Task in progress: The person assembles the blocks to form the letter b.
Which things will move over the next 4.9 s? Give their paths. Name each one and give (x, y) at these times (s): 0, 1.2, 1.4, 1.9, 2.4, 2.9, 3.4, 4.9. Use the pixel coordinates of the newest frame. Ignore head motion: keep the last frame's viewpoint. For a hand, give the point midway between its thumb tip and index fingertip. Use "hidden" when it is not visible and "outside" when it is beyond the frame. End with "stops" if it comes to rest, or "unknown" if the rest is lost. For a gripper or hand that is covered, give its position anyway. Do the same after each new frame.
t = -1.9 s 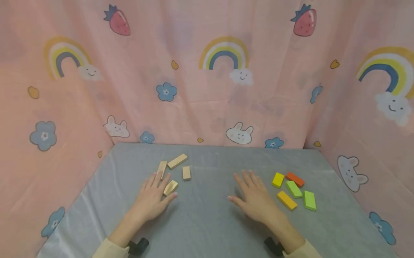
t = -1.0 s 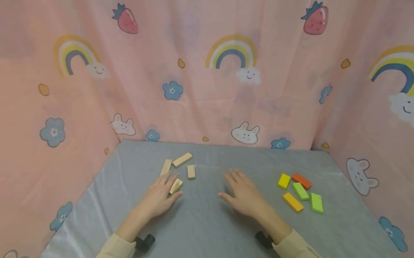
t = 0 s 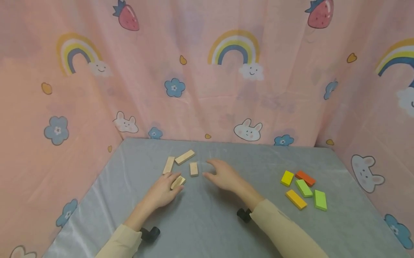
short plain wooden block: (193, 169) (193, 169) (193, 169) (193, 169) (197, 171) (205, 173) (215, 176) (221, 190)
right hand: (211, 166) (198, 165) (198, 166) (198, 168) (201, 170) (208, 172) (218, 174) (224, 191)

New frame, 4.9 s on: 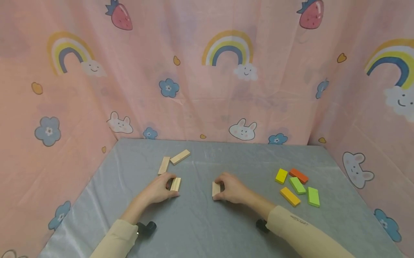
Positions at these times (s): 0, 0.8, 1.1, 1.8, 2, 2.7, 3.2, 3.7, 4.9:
striped-grain wooden block: (175, 185) (179, 187) (184, 189) (198, 195) (201, 197) (208, 204) (211, 206) (213, 207) (216, 207)
left hand: (185, 184) (188, 187) (192, 189) (206, 195) (210, 198) (217, 205) (220, 208) stops

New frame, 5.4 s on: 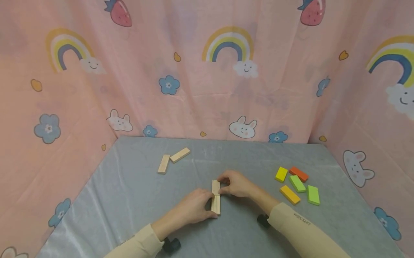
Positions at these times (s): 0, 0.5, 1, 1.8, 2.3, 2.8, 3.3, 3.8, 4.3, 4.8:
left hand: (221, 207) (222, 207) (221, 206) (202, 176) (190, 166) (178, 156) (176, 155) (176, 159) stops

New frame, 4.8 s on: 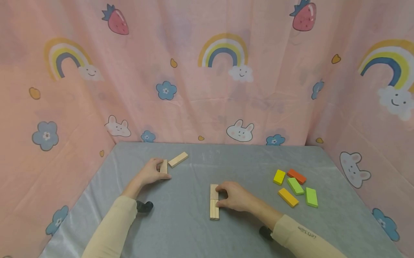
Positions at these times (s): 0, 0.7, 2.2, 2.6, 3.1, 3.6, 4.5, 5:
long plain wooden block: (164, 168) (167, 167) (192, 170) (199, 170) (206, 168) (211, 170) (214, 174) (214, 174)
left hand: (174, 167) (176, 166) (202, 169) (208, 170) (215, 168) (221, 169) stops

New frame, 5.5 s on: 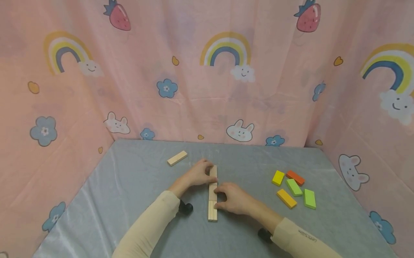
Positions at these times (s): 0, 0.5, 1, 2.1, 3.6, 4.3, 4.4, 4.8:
left hand: (222, 172) (221, 173) (221, 174) (202, 160) (188, 161) (190, 160) stops

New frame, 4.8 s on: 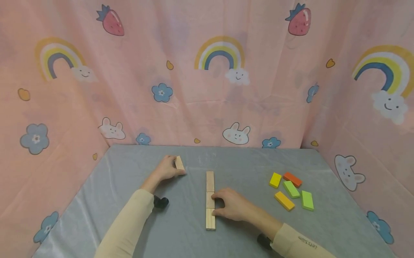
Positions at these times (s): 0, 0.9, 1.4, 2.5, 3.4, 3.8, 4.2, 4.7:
long plain wooden block: (179, 163) (188, 164) (195, 164) (207, 161) (210, 162) stops
left hand: (187, 163) (195, 164) (203, 164) (215, 160) stops
right hand: (217, 206) (218, 205) (225, 205) (263, 199) (284, 200) (284, 200) (286, 200) (288, 202)

